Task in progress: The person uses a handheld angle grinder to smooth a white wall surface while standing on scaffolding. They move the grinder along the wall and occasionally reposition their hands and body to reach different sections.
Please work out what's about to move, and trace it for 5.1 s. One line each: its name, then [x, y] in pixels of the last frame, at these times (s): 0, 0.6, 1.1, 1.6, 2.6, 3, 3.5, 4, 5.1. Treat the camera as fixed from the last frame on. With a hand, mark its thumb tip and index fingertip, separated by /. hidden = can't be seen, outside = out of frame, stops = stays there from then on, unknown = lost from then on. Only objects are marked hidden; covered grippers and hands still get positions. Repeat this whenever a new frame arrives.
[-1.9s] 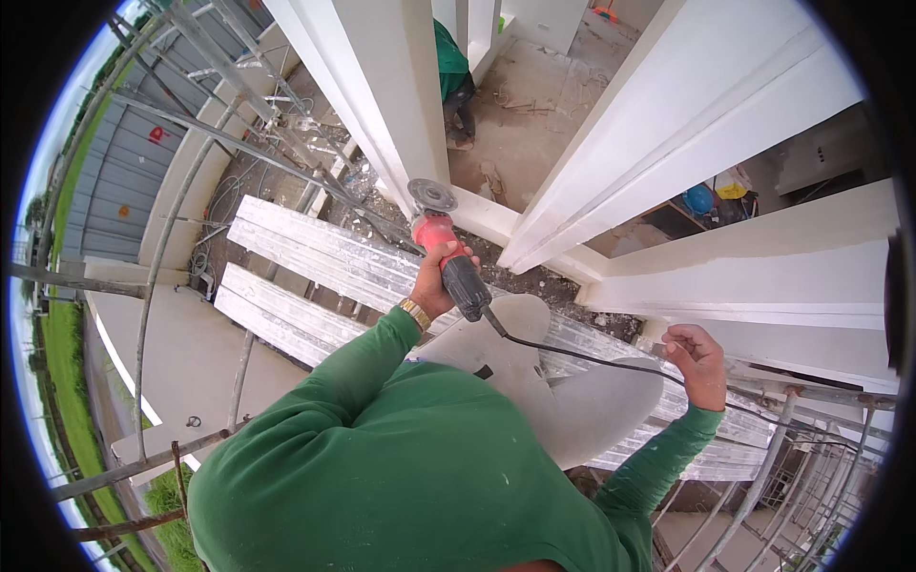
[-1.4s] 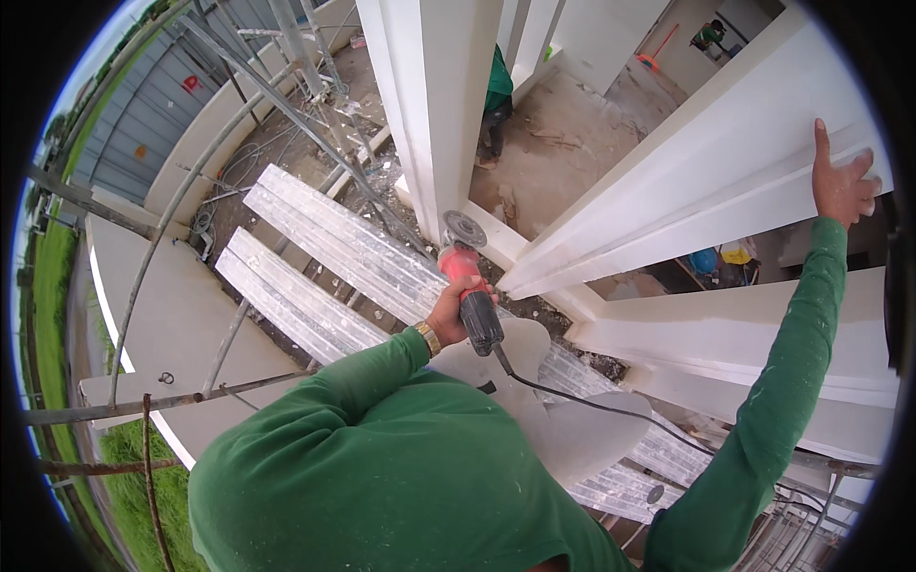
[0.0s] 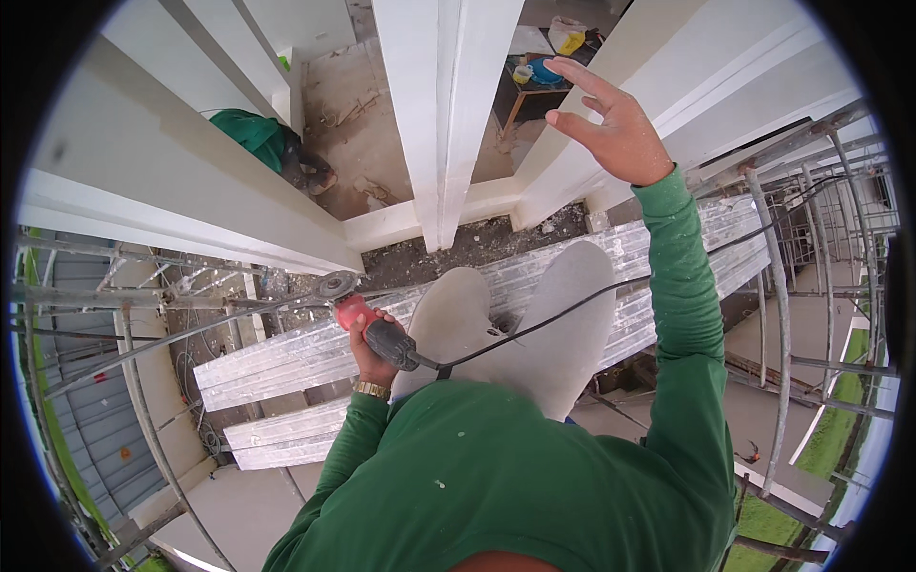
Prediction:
red corded angle grinder: [362, 320] [373, 291] [395, 267] [404, 274] [390, 293] [391, 288] [385, 282] [385, 294] [482, 304]
left hand: [358, 315]/[375, 313] [365, 289]/[384, 290] [384, 263]/[405, 264] [392, 265]/[410, 263] [379, 278]/[395, 276] [378, 276]/[394, 276] [375, 269]/[390, 267] [375, 279]/[390, 278] [462, 285]/[497, 302]
right hand: [552, 113]/[553, 67] [632, 278]/[639, 270] [574, 269]/[603, 249] [580, 271]/[603, 257] [566, 273]/[593, 254] [558, 270]/[594, 242] [553, 313]/[552, 305] [623, 277]/[633, 261] [612, 423]/[610, 409]

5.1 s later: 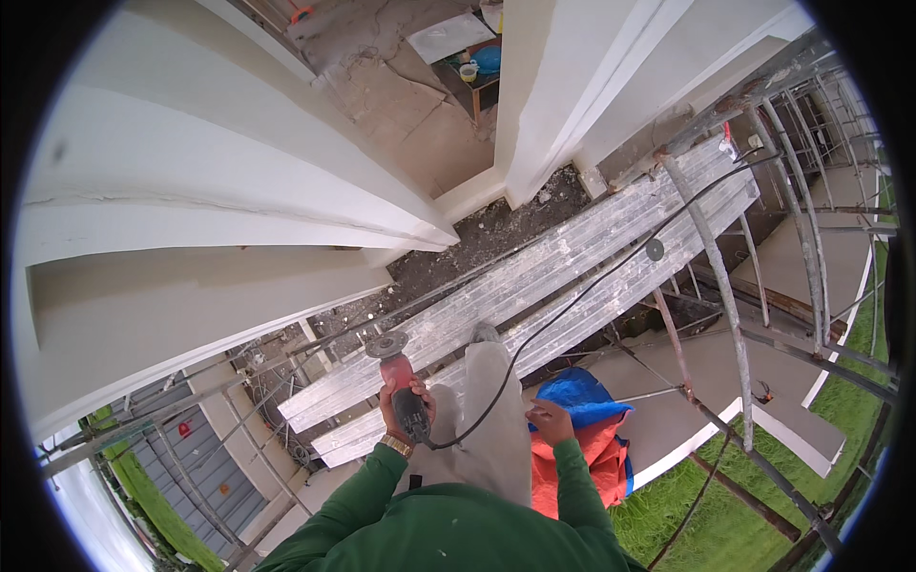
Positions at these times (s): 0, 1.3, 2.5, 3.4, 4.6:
red corded angle grinder: [399, 383] [523, 217] [681, 243] [712, 229] [623, 36]
left hand: [388, 379]/[408, 379] [510, 198]/[533, 215] [672, 228]/[685, 233] [714, 211]/[717, 217] [617, 4]/[633, 34]

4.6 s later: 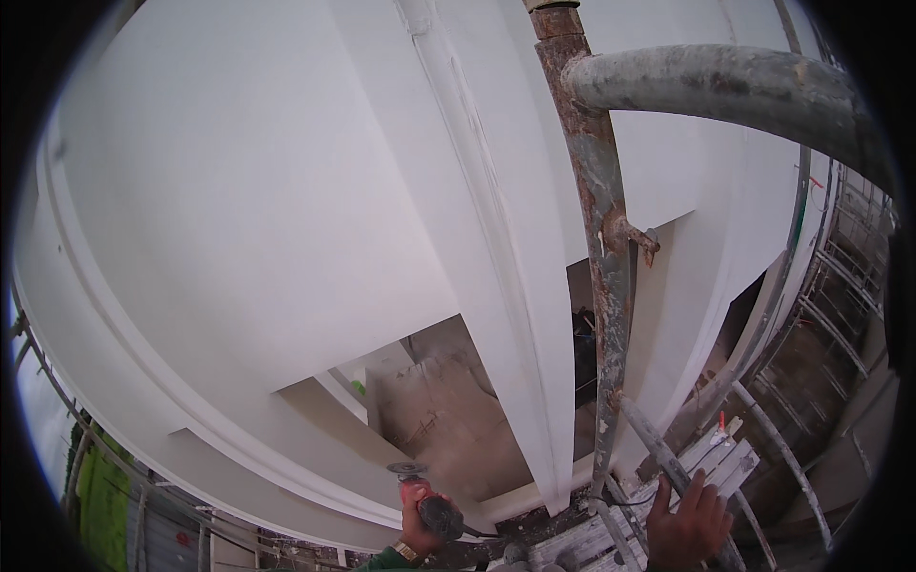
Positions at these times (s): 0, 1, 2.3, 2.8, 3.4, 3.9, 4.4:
red corded angle grinder: [421, 500] [406, 394] [403, 105] [404, 118] [412, 119] [415, 124] [416, 140]
left hand: [422, 489]/[437, 494] [441, 405]/[430, 390] [385, 70]/[393, 92] [383, 81]/[389, 95] [388, 80]/[391, 81] [399, 87]/[396, 105] [408, 101]/[400, 118]
right hand: [666, 481]/[702, 476] [452, 484]/[468, 437] [401, 196]/[429, 116] [401, 202]/[425, 121] [408, 202]/[432, 122] [414, 207]/[434, 130] [416, 217]/[440, 139]

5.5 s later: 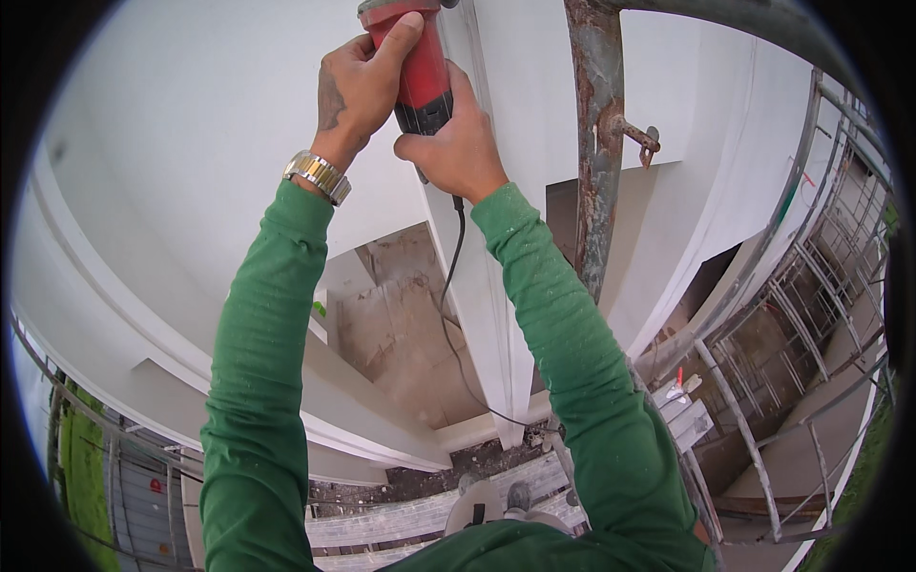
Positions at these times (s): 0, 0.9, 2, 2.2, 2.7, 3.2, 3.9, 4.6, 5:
red corded angle grinder: [419, 63] [426, 84] [438, 119] [442, 136] [440, 141] [434, 125] [421, 87] [442, 144] [447, 165]
left hand: [417, 22]/[401, 43] [424, 45]/[414, 69] [438, 91]/[429, 107] [441, 110]/[433, 125] [440, 117]/[432, 131] [432, 95]/[420, 107] [411, 51]/[406, 73] [439, 114]/[428, 127] [444, 139]/[435, 146]
right hand: [407, 141]/[437, 69] [415, 161]/[444, 90] [425, 197]/[453, 130] [427, 216]/[457, 146] [426, 219]/[456, 151] [421, 205]/[451, 138] [409, 169]/[442, 107] [429, 222]/[456, 155] [435, 242]/[460, 178]

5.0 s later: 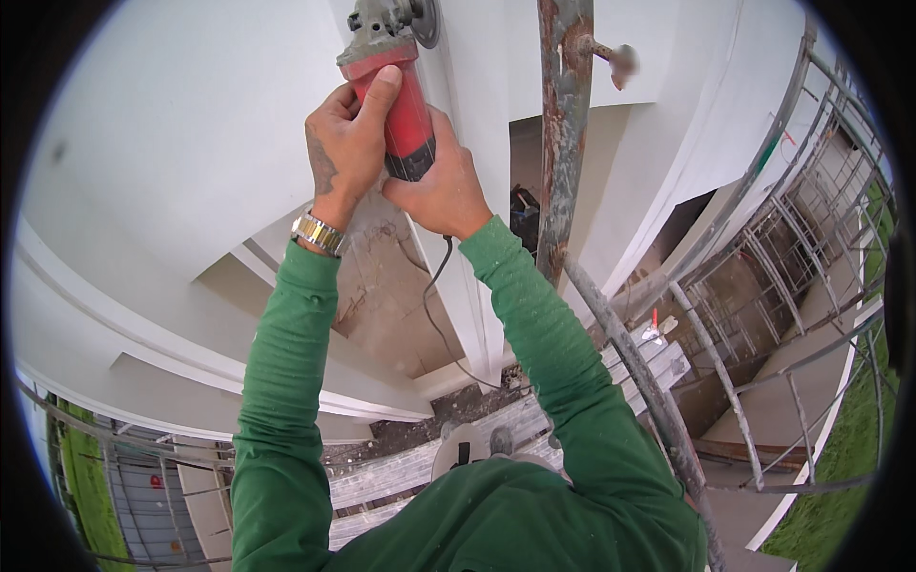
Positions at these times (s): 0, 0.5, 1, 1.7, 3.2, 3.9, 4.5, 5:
red corded angle grinder: [399, 100] [402, 101] [406, 119] [411, 140] [420, 160] [422, 170] [428, 185] [425, 187]
left hand: [394, 71]/[387, 82] [399, 74]/[389, 87] [402, 94]/[392, 104] [409, 115]/[400, 121] [417, 145]/[411, 150] [419, 157]/[414, 159] [426, 171]/[421, 169] [422, 175]/[418, 172]
right hand: [391, 181]/[415, 113] [393, 180]/[419, 113] [399, 197]/[421, 131] [406, 213]/[430, 144] [416, 233]/[436, 170] [418, 240]/[438, 179] [423, 253]/[441, 194] [422, 253]/[441, 196]

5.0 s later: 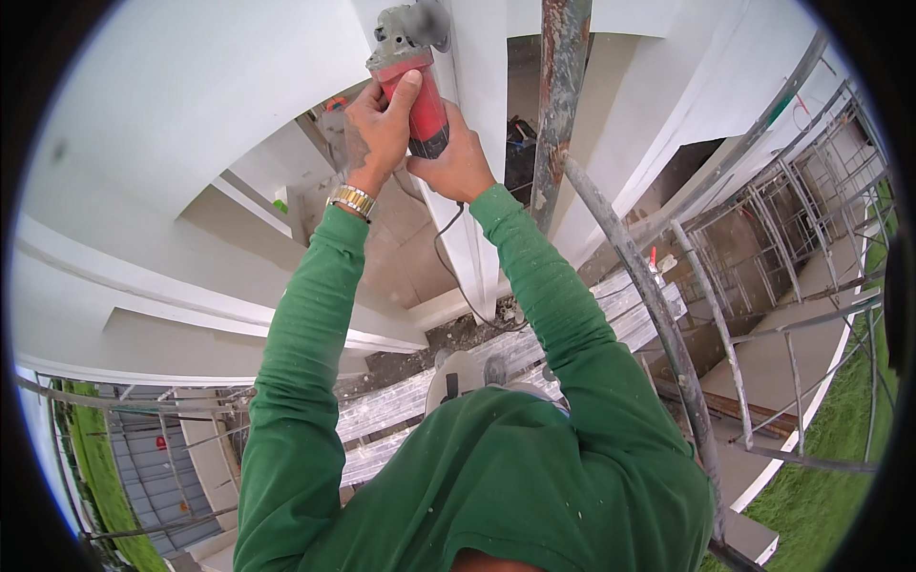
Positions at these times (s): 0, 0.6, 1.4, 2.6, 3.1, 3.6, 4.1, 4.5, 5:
red corded angle grinder: [417, 90] [420, 97] [425, 111] [428, 132] [430, 143] [431, 146] [431, 146] [436, 158] [434, 156]
left hand: [413, 74]/[408, 77] [416, 83]/[412, 86] [422, 101]/[417, 100] [425, 123]/[423, 121] [429, 134]/[426, 133] [429, 140]/[426, 136] [429, 141]/[426, 139] [434, 154]/[431, 152] [432, 150]/[430, 147]
right hand: [412, 158]/[433, 102] [416, 163]/[435, 110] [422, 175]/[441, 123] [428, 198]/[444, 148] [430, 207]/[446, 157] [432, 210]/[447, 161] [433, 211]/[448, 163] [438, 221]/[451, 175] [435, 219]/[450, 174]

